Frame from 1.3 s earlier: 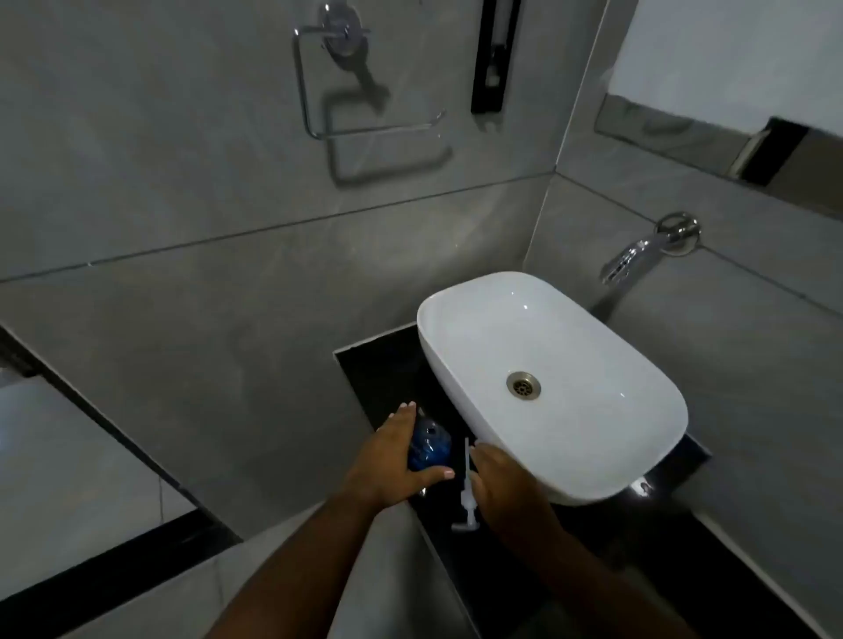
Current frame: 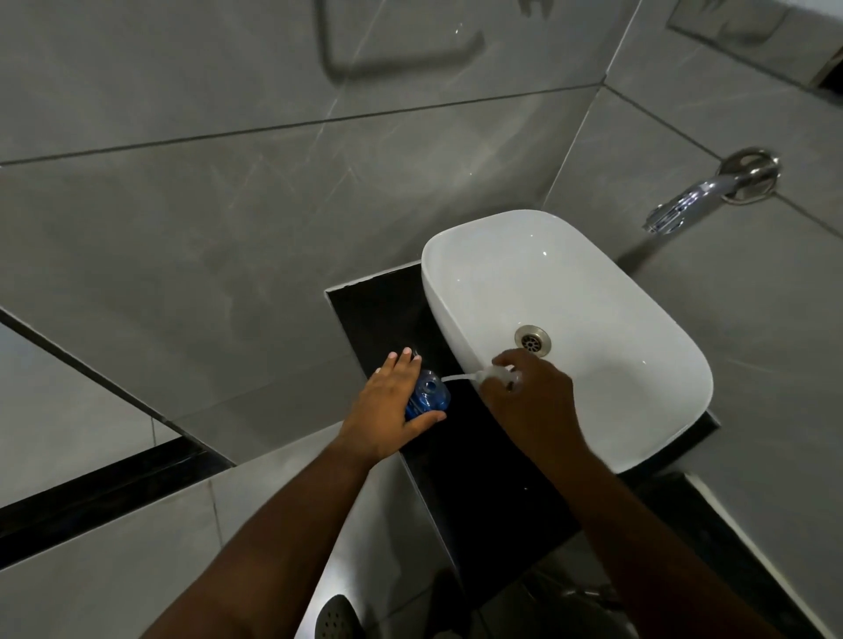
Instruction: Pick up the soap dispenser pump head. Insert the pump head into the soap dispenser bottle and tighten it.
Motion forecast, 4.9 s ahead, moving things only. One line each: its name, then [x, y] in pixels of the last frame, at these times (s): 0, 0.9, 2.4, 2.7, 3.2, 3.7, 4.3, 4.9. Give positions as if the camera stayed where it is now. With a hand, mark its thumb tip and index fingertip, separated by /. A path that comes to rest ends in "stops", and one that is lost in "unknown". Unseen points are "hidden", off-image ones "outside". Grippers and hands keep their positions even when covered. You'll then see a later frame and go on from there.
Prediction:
white soap dispenser pump head: [494, 377] [440, 374] [434, 379] stops
right hand: [486, 371]/[495, 361] [428, 377]/[437, 365] [430, 390]/[434, 370] [428, 392]/[430, 366] [427, 388]/[429, 374] [420, 389]/[436, 372] [427, 392]/[435, 370] [431, 390]/[436, 372]

